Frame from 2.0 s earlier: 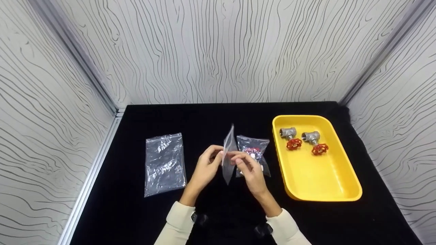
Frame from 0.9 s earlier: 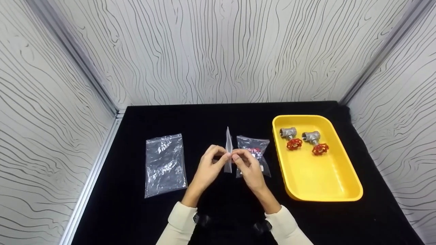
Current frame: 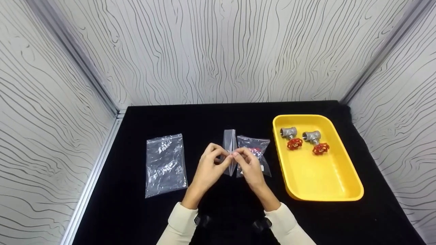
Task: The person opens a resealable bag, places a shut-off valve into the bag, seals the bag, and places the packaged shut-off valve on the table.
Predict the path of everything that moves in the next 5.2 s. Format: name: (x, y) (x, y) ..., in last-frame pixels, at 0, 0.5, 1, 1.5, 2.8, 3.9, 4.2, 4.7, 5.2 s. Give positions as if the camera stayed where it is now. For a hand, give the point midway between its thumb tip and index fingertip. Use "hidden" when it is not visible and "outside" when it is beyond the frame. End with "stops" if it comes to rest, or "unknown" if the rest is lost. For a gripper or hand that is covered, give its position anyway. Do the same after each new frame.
clear resealable plastic bag: (230, 152) (229, 158) (229, 162) (229, 163) (227, 163) (227, 166) (226, 168) stops
left hand: (237, 163) (234, 168) (231, 169) (228, 170) (219, 167) (229, 176) stops
right hand: (238, 160) (237, 164) (237, 168) (242, 167) (250, 166) (244, 165) (246, 163) (247, 164) (249, 161)

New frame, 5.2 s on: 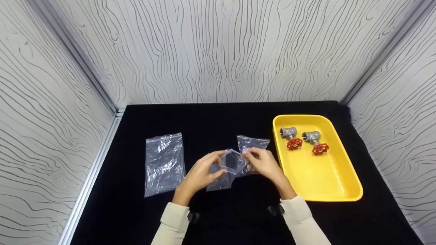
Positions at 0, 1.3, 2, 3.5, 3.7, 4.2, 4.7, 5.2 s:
right hand: (249, 161) (278, 141) (290, 137) (295, 141) (295, 142) (301, 141) (297, 149) (298, 150)

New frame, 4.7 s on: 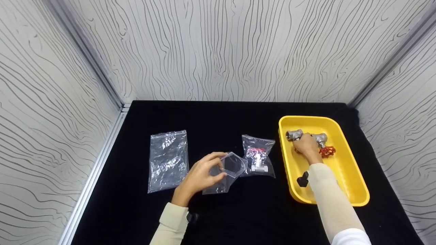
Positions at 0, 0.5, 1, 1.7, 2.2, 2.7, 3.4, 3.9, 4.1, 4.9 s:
metal shut-off valve with red handwheel: (297, 140) (300, 141) (301, 143) (303, 143) (303, 143) (301, 142) (296, 142) (293, 144) (290, 145) (281, 148)
right hand: (303, 151) (304, 152) (308, 151) (308, 152) (310, 151) (308, 151) (303, 151) (299, 153) (297, 153) (289, 157)

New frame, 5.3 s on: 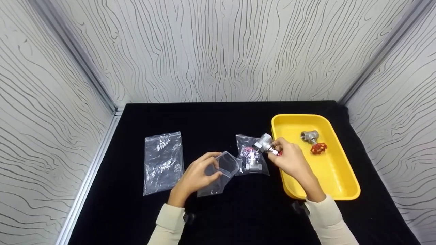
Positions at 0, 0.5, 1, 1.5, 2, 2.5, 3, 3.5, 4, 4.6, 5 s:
metal shut-off valve with red handwheel: (270, 148) (263, 150) (254, 155) (245, 160) (238, 163) (236, 166) (234, 168) stops
left hand: (224, 178) (224, 177) (224, 177) (225, 177) (225, 177) (227, 178) (228, 179) (231, 184) stops
right hand: (277, 156) (271, 159) (262, 163) (253, 167) (248, 172) (246, 173) (242, 176) (240, 177) stops

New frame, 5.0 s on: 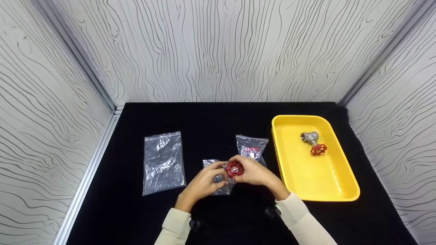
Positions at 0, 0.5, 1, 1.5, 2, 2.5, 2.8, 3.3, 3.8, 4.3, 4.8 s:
metal shut-off valve with red handwheel: (232, 171) (230, 170) (230, 170) (231, 171) (229, 172) (224, 173) (224, 173) (224, 174) (224, 177) (222, 181) (222, 184)
left hand: (231, 187) (231, 186) (233, 177) (232, 164) (231, 167) (223, 171) (222, 173) (221, 174) (219, 172) (217, 170) (217, 168)
right hand: (238, 176) (235, 174) (235, 175) (236, 175) (236, 180) (234, 182) (236, 181) (239, 180) (242, 174) (241, 170) (242, 168)

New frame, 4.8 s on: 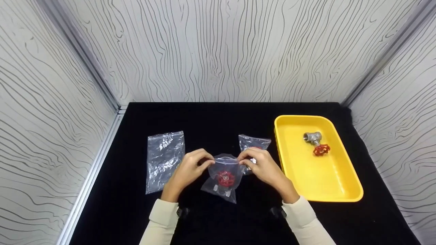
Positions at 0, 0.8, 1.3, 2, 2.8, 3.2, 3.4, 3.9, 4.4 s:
clear resealable plastic bag: (223, 178) (228, 167) (228, 166) (227, 167) stops
metal shut-off valve with red handwheel: (224, 183) (231, 170) stops
right hand: (244, 168) (249, 160) (250, 163) (235, 169) (228, 165) (228, 166) (230, 166) stops

